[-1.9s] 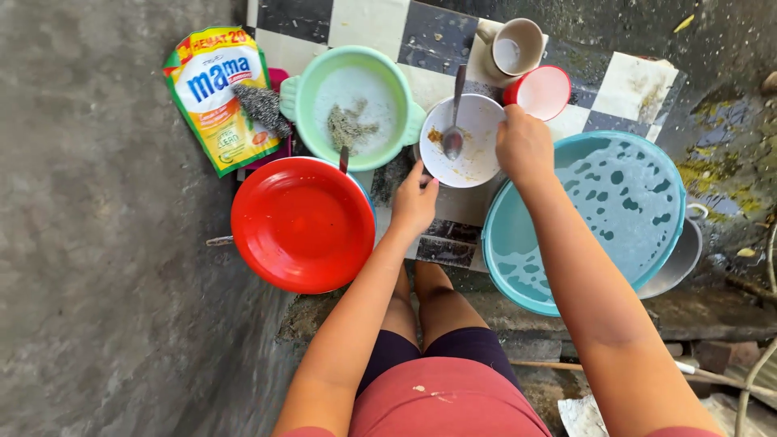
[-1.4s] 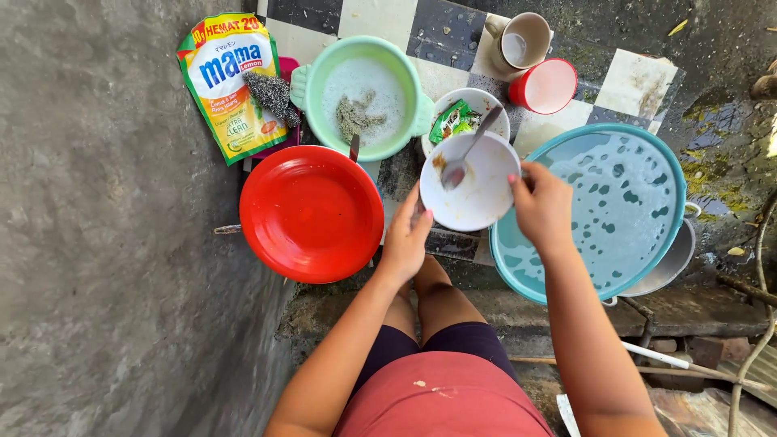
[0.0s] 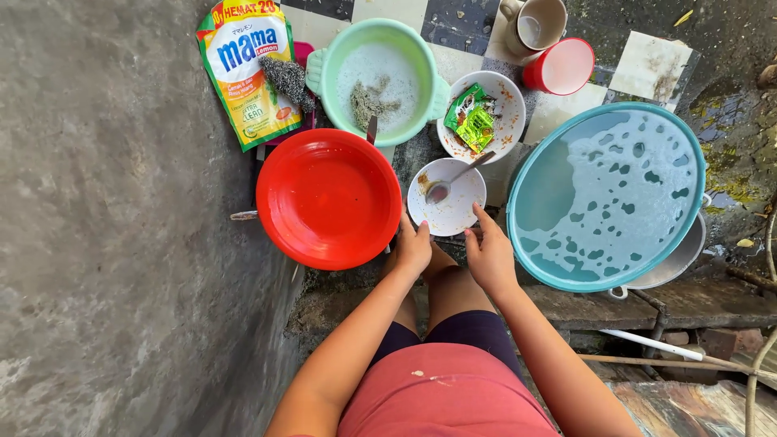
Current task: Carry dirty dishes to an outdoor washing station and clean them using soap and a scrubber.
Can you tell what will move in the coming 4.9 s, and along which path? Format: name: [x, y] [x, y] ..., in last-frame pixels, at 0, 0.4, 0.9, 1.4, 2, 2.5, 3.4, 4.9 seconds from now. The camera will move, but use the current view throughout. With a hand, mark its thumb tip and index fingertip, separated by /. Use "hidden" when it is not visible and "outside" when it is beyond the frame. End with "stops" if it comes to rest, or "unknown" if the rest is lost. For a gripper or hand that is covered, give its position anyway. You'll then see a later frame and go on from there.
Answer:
small plain white bowl: [446, 197] [441, 200] [441, 200] [441, 200] [441, 200] [445, 197] [562, 234] [626, 224]
metal spoon: [454, 180] [449, 183] [446, 189] [446, 189] [446, 189] [443, 188] [566, 216] hidden
dark steel wool scrubber: [287, 81] [287, 81] [281, 80] [267, 62] [570, 237] [545, 211] [648, 232] [659, 270]
left hand: [424, 223]/[402, 200] [419, 245]/[407, 224] [280, 91]/[263, 91] [274, 90]/[267, 95] [457, 252]/[446, 242] [428, 222]/[420, 207] [526, 258]/[513, 224] [595, 259]/[594, 196]
right hand: [468, 232]/[476, 206] [468, 187]/[466, 165] [350, 112]/[336, 98] [380, 101]/[376, 71] [554, 242]/[588, 220] [535, 232]/[556, 202] [651, 242]/[694, 227] [670, 270]/[695, 271]

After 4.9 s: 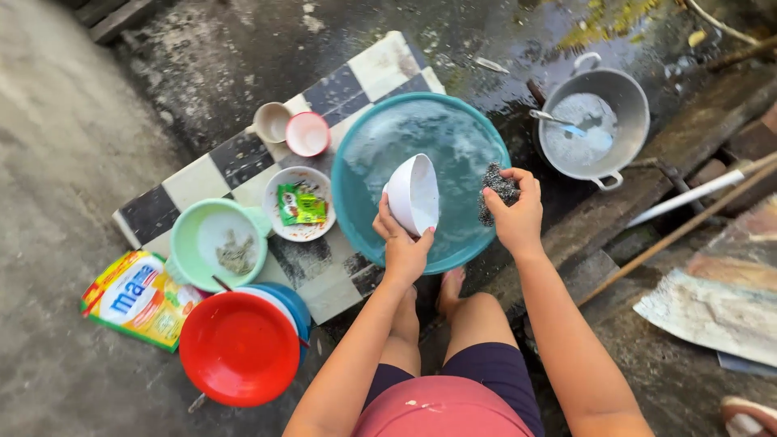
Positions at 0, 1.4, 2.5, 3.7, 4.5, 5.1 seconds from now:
small plain white bowl: [414, 194] [638, 96] [650, 107] [741, 35] [422, 176] [415, 181]
dark steel wool scrubber: [498, 189] [636, 108] [660, 87] [741, 141] [437, 183] [393, 191]
left hand: [431, 230]/[381, 194] [627, 135]/[598, 96] [633, 140]/[610, 105] [698, 93]/[707, 23] [422, 192]/[388, 173] [366, 182]/[398, 180]
right hand: [486, 191]/[505, 175] [636, 132]/[628, 120] [663, 119]/[661, 117] [724, 142]/[746, 131] [432, 196]/[436, 172] [386, 197]/[383, 185]

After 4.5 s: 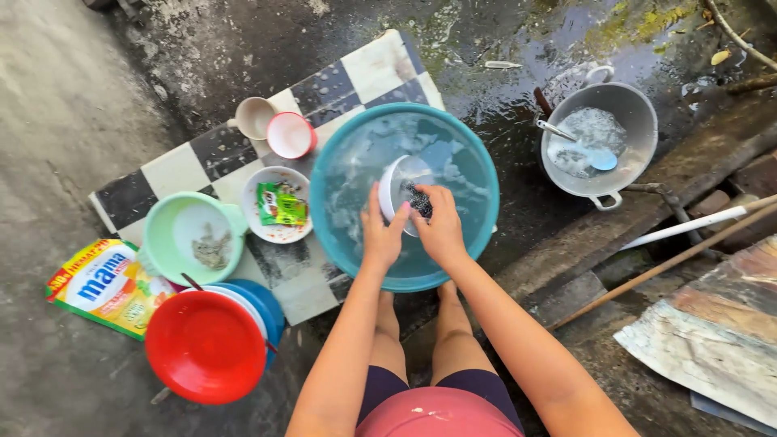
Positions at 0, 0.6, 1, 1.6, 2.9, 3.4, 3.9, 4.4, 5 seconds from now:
small plain white bowl: [404, 192] [400, 194] [390, 203] [392, 206] [389, 203] [397, 206] [386, 197] [389, 194] [392, 198]
dark steel wool scrubber: [419, 202] [376, 201] [375, 209] [372, 221] [364, 216] [372, 195] [380, 175] [365, 198] [376, 184]
left hand: [404, 208]/[372, 183] [349, 190]/[383, 189] [354, 187]/[376, 183] [341, 190]/[374, 190] [338, 191]/[368, 189] [356, 192]/[373, 185] [342, 187]/[366, 178] [336, 182]/[363, 174] [360, 181]/[371, 168]
right hand: [412, 215]/[419, 190] [369, 207]/[367, 193] [402, 216]/[397, 215] [363, 222]/[360, 213] [356, 207]/[351, 200] [392, 204]/[390, 197] [392, 185]/[392, 180] [356, 200]/[356, 187] [378, 190]/[379, 179]

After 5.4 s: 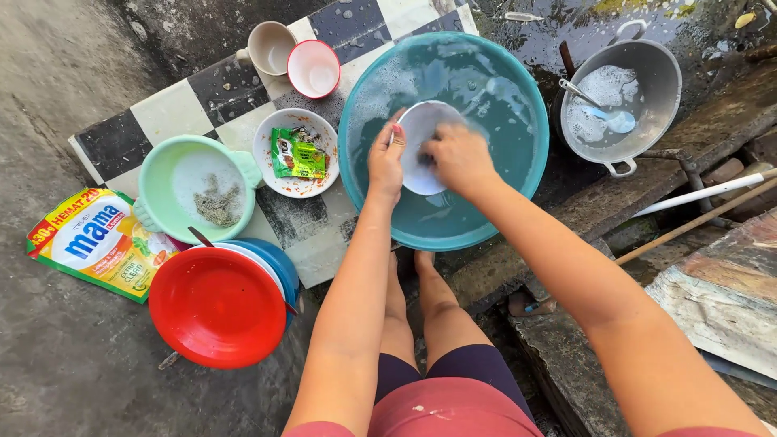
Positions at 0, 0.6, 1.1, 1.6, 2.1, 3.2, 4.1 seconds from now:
dark steel wool scrubber: [427, 154] [422, 175] [435, 164] [417, 175] [445, 191] [430, 185] [474, 135]
left hand: [397, 124]/[408, 112] [391, 115]/[405, 119] [381, 122]/[395, 126] [384, 132]/[388, 129] [393, 139]/[417, 143] [419, 162]/[410, 139] [425, 162]/[404, 114]
right hand: [432, 163]/[426, 155] [416, 204]/[413, 166] [417, 193]/[434, 144] [413, 184]/[422, 162] [416, 205]/[450, 187] [423, 193]/[441, 183] [464, 146]/[489, 124]

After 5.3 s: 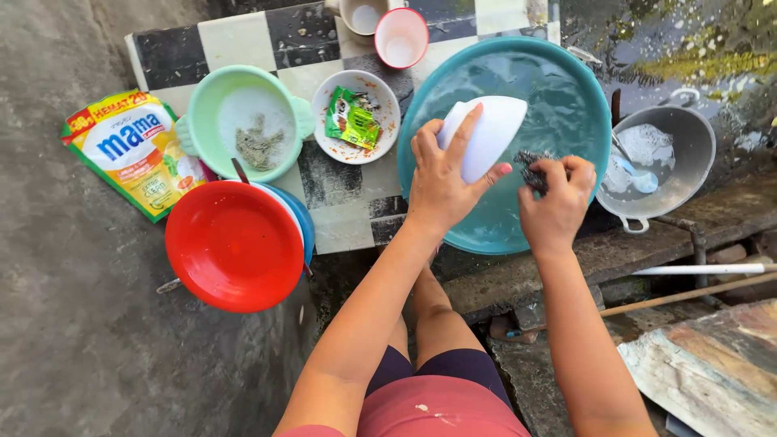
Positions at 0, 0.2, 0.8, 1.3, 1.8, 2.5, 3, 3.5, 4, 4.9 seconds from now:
small plain white bowl: [482, 136] [474, 137] [330, 153] [352, 200] [356, 208] stops
dark steel wool scrubber: [534, 170] [528, 175] [383, 193] [381, 244] [402, 240] [384, 261] [506, 220] [528, 165] [455, 139] [456, 133]
red plastic plate: [234, 246] [234, 246] [234, 246] [234, 246] [234, 246] [208, 282] [421, 203] [499, 164] [490, 148] [483, 154]
left hand: [509, 171]/[475, 109] [492, 182]/[468, 116] [289, 173]/[300, 161] [334, 232]/[320, 201] [336, 279]/[328, 264] [216, 336]/[221, 326] [404, 249]/[398, 230] [451, 157]/[445, 140] [436, 143]/[448, 132] [446, 182]/[445, 144]
right hand: [531, 185]/[538, 170] [522, 188]/[529, 175] [387, 173]/[384, 156] [375, 219]/[378, 223] [393, 223]/[409, 217] [384, 242]/[389, 236] [510, 218]/[528, 201] [516, 162]/[539, 150] [455, 158]/[455, 139] [454, 142]/[456, 121]

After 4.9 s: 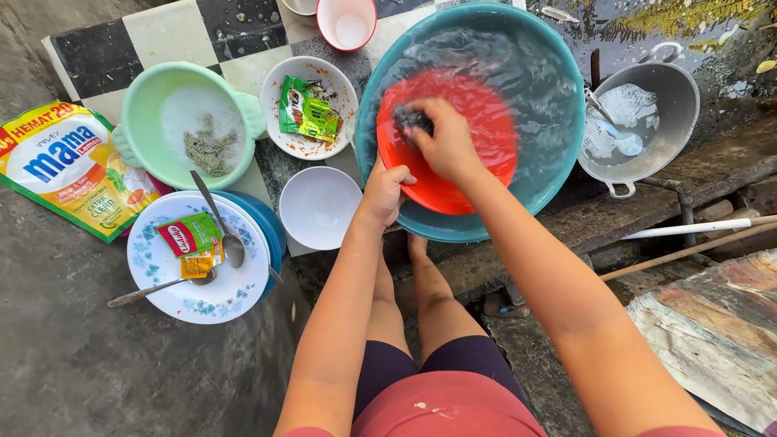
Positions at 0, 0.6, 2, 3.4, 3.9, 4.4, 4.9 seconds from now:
dark steel wool scrubber: [413, 121] [488, 141] [459, 93] [493, 88] [407, 143] [485, 126] [415, 147]
left hand: [409, 175]/[406, 133] [414, 182]/[406, 132] [417, 181]/[420, 144] [417, 181]/[418, 143] [411, 178]/[416, 158] [415, 178]/[413, 140] [417, 182]/[422, 161]
right hand: [412, 132]/[412, 108] [480, 149]/[483, 136] [448, 101]/[457, 71] [494, 111]/[498, 86] [409, 157]/[408, 132] [483, 145]/[478, 126] [420, 154]/[415, 135]

